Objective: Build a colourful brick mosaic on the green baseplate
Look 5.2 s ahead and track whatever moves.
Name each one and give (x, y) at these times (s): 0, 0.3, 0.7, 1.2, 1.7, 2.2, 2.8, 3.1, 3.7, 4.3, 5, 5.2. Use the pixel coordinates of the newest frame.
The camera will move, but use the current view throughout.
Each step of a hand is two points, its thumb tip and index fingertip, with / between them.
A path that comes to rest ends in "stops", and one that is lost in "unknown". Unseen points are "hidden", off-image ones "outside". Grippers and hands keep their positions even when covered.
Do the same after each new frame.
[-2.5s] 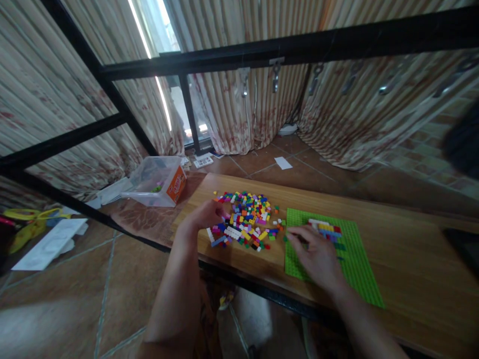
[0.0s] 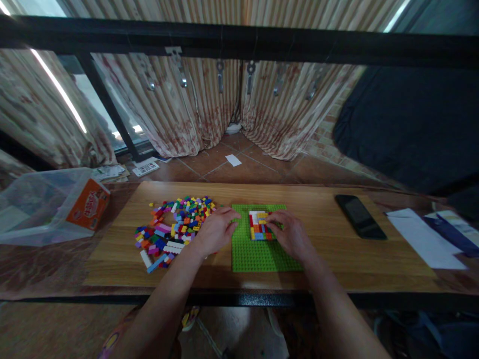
left hand: (236, 224)/(243, 221) (247, 236)/(258, 225) (247, 237)/(261, 224) (248, 238)/(264, 223) (248, 239)/(264, 224) (249, 238)/(267, 221) (250, 240)/(270, 223) (250, 240)/(269, 222) (250, 240)/(269, 222) (245, 235)/(259, 217) (237, 226)/(247, 209) (198, 220)/(211, 217)
right hand: (268, 223)/(264, 225) (270, 223)/(267, 225) (269, 223)/(266, 222) (271, 223)/(268, 223) (272, 223)/(270, 223) (274, 222)/(273, 223) (283, 214)/(278, 216) (275, 215)/(271, 219) (274, 216)/(271, 219) (286, 209)/(279, 217) (278, 213)/(277, 217) (278, 212)/(278, 215)

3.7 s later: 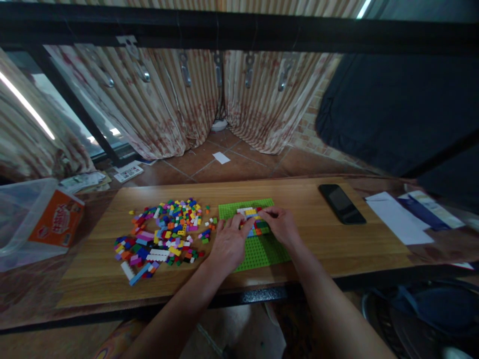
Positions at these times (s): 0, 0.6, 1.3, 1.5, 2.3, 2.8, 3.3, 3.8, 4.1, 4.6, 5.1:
long white brick: (159, 252) (159, 252) (159, 252) (159, 252) (161, 253) (178, 235) (242, 217) (265, 211) (266, 215) stops
long white brick: (156, 258) (156, 258) (156, 258) (156, 258) (159, 258) (175, 241) (238, 221) (237, 216) (231, 214) stops
left hand: (238, 238)/(255, 219) (232, 234)/(245, 214) (223, 226)/(232, 208) (181, 224)/(195, 220) (154, 265)/(158, 255) (174, 246)/(170, 249) (243, 229)/(237, 228) (242, 224)/(234, 224) (236, 219)/(230, 220) stops
right hand: (260, 212)/(258, 215) (271, 204)/(266, 212) (264, 209)/(264, 212) (264, 208)/(265, 210) (260, 211)/(261, 211) (268, 203)/(266, 206) (244, 222)/(241, 226) (265, 209)/(261, 214) (265, 211)/(264, 212) (259, 211)/(261, 208) (262, 209)/(259, 211)

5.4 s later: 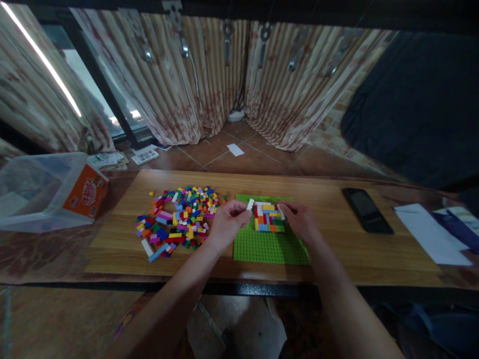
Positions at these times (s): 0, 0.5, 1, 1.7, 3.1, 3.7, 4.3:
long white brick: (251, 205) (250, 206) (250, 206) (250, 207) (217, 221) stops
left hand: (253, 212)/(248, 212) (253, 212)/(248, 211) (252, 214)/(248, 212) (251, 214)/(248, 213) (205, 206)/(208, 208) (213, 207)/(216, 210) (213, 207)/(217, 207)
right hand: (281, 205)/(275, 206) (281, 204)/(277, 205) (279, 206)/(275, 206) (278, 207)/(273, 207) (230, 227)/(222, 225) (225, 224)/(221, 225) (279, 198)/(271, 196)

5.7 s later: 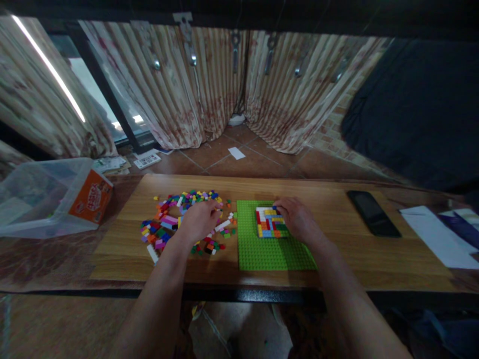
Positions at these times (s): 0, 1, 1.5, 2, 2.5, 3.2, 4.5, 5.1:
small dark blue brick: (275, 208) (277, 210) (275, 209) (275, 209) hidden hidden (278, 217) (292, 212)
left hand: (218, 212)/(222, 212) (218, 212)/(220, 216) (219, 212)/(221, 213) (216, 211)/(219, 213) (219, 217)/(225, 215) (266, 244)/(263, 212) (251, 238)/(260, 211) (254, 239)/(260, 212)
right hand: (278, 207)/(272, 211) (282, 205)/(273, 203) (275, 205)/(274, 203) (275, 206)/(273, 206) (279, 203)/(274, 205) (278, 205)/(272, 209) (283, 219)/(270, 218) (291, 218)/(286, 214)

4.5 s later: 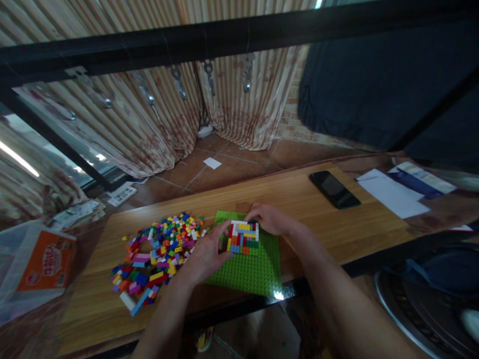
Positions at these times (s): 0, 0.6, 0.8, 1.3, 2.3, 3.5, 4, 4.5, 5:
green baseplate with mosaic: (244, 250) (244, 250) (253, 243) stops
small dark blue brick: (251, 221) (262, 212) (259, 206) (242, 213) (241, 212) (251, 212) (253, 215) hidden hidden
left hand: (228, 252)/(232, 222) (232, 252)/(232, 222) (244, 246)/(236, 220) (235, 224)/(238, 223) (237, 218)/(237, 211) (243, 229)/(247, 206) (242, 230)/(251, 206) (244, 233)/(254, 208) (226, 223)/(222, 197)
right hand: (256, 221)/(244, 225) (262, 219)/(257, 216) (260, 211)/(251, 206) (244, 216)/(233, 213) (246, 212)/(242, 213) (254, 213)/(250, 216) (253, 210)/(250, 214) (253, 211)/(253, 217) (258, 200)/(255, 204)

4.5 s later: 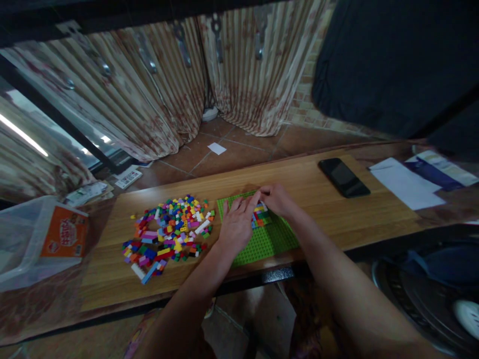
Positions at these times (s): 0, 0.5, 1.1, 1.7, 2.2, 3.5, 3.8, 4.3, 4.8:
small red brick: hidden hidden hidden hidden hidden (178, 227) (181, 225) (185, 226) (195, 222)
small light blue brick: hidden hidden hidden hidden hidden (169, 224) (174, 223) (180, 224) (189, 220)
left hand: (247, 215)/(259, 192) (229, 205)/(226, 178) (163, 203)/(164, 193) (149, 211)/(153, 200) (151, 217)/(159, 209) (177, 231)/(181, 226) (186, 231)/(188, 225) (190, 231)/(191, 225) (201, 224)/(198, 225)
right hand: (257, 195)/(257, 201) (263, 184)/(259, 188) (246, 219)/(244, 203) (206, 232)/(204, 221) (185, 234)/(182, 232) (179, 226)/(179, 219) (181, 223)/(181, 221) (185, 224)/(184, 224) (194, 217)/(194, 220)

